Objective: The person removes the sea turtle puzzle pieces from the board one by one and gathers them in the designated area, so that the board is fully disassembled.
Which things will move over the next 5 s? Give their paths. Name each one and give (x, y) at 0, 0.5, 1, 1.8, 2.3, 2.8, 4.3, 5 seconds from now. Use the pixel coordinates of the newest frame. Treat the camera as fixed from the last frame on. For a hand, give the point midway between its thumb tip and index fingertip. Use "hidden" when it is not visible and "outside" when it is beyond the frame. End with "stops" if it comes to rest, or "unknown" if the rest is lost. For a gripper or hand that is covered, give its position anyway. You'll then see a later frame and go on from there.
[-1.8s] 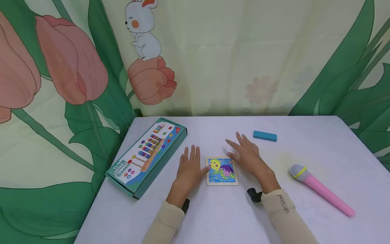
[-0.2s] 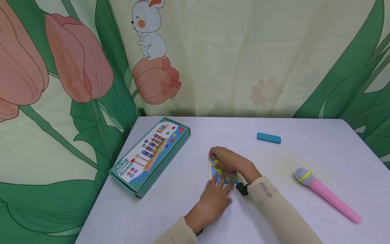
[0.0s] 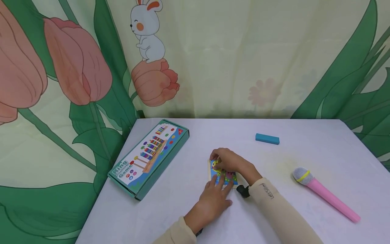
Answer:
blue puzzle piece with yellow turtle face: (216, 162) (229, 156) (241, 156) hidden hidden hidden (241, 156) (241, 156)
blue and yellow puzzle piece: (223, 165) (223, 165) (223, 165) (223, 165) (222, 164) (231, 159) (251, 156) hidden
right hand: (214, 165) (230, 153) (242, 154) (232, 158) (221, 167) (234, 156) (253, 154) (230, 169)

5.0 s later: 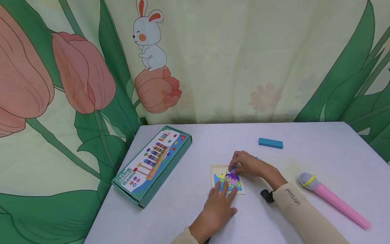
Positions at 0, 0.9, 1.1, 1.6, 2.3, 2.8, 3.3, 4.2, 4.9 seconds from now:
blue corner puzzle piece with purple tip: (233, 169) (233, 167) (233, 167) (233, 169) (267, 158) stops
blue puzzle piece with yellow flipper: (219, 178) (219, 178) (219, 178) (219, 178) (219, 178) (219, 178) (219, 178) (219, 177) (235, 167)
left hand: (240, 201) (240, 200) (241, 201) (241, 200) (241, 199) (241, 200) (243, 203) (247, 209) unknown
right hand: (233, 173) (233, 170) (234, 169) (236, 167) (270, 157) (270, 158) (259, 158) (220, 179) (237, 166)

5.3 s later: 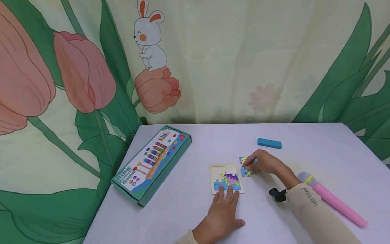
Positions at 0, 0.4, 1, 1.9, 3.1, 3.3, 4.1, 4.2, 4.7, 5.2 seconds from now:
purple, yellow and green puzzle piece: (227, 178) (227, 178) (227, 176) (240, 165) hidden hidden (258, 172) stops
purple and pink shell puzzle piece: (234, 177) (234, 177) (234, 177) (234, 177) (233, 177) (232, 176) (249, 166) (256, 165) (270, 169) (269, 170)
right hand: (249, 170) (248, 171) (228, 176) (242, 162) (236, 174) (233, 178) (251, 167) (258, 166) (272, 168) (272, 169)

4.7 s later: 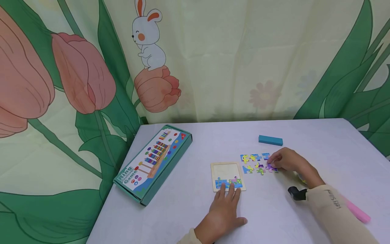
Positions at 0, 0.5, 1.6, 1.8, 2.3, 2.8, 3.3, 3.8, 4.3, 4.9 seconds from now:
blue water corner puzzle piece: (219, 183) (219, 183) (220, 183) (220, 183) (220, 182) (238, 176) (253, 182) hidden hidden hidden
left hand: (246, 207) (247, 205) (217, 178) stops
right hand: (274, 166) (274, 166) (222, 183) (222, 183) (222, 182) (240, 174) (255, 180) (239, 179) (230, 186) (231, 185)

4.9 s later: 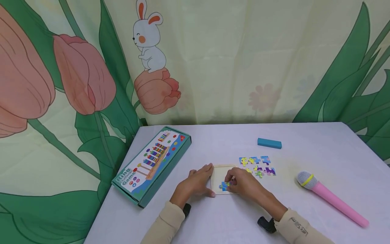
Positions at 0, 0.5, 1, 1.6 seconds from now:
blue water puzzle piece with green patch: (225, 186) (226, 183) (258, 181) hidden
right hand: (229, 188) (232, 182) (262, 178) unknown

